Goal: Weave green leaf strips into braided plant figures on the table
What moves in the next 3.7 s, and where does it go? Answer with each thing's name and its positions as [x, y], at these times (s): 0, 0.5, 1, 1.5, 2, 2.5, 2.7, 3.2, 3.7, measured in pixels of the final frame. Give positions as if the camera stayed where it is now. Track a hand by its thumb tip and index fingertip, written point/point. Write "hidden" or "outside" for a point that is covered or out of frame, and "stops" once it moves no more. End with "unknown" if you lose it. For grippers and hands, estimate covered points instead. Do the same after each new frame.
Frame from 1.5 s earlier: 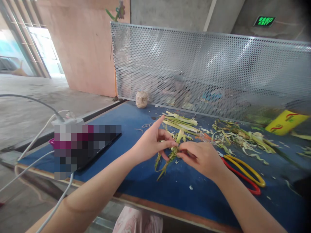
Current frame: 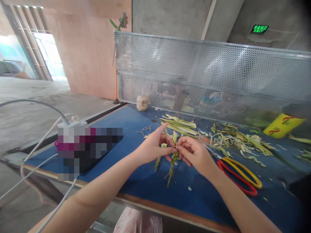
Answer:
braided green leaf figure: [174, 156] [173, 153] [175, 153] [176, 152] [175, 150] [174, 150] [176, 148] stops
left hand: [178, 152]/[170, 120] [177, 146]/[169, 123] [175, 142]/[169, 124] [177, 144]/[170, 125] [177, 143]/[170, 124] [175, 143]/[171, 127] stops
right hand: [177, 146]/[178, 149] [175, 151]/[178, 151] [190, 138]/[193, 138] [175, 147]/[184, 155] [180, 143]/[181, 151] [181, 144]/[182, 154] [181, 143]/[179, 147] [182, 143]/[183, 152] [185, 141]/[180, 138]

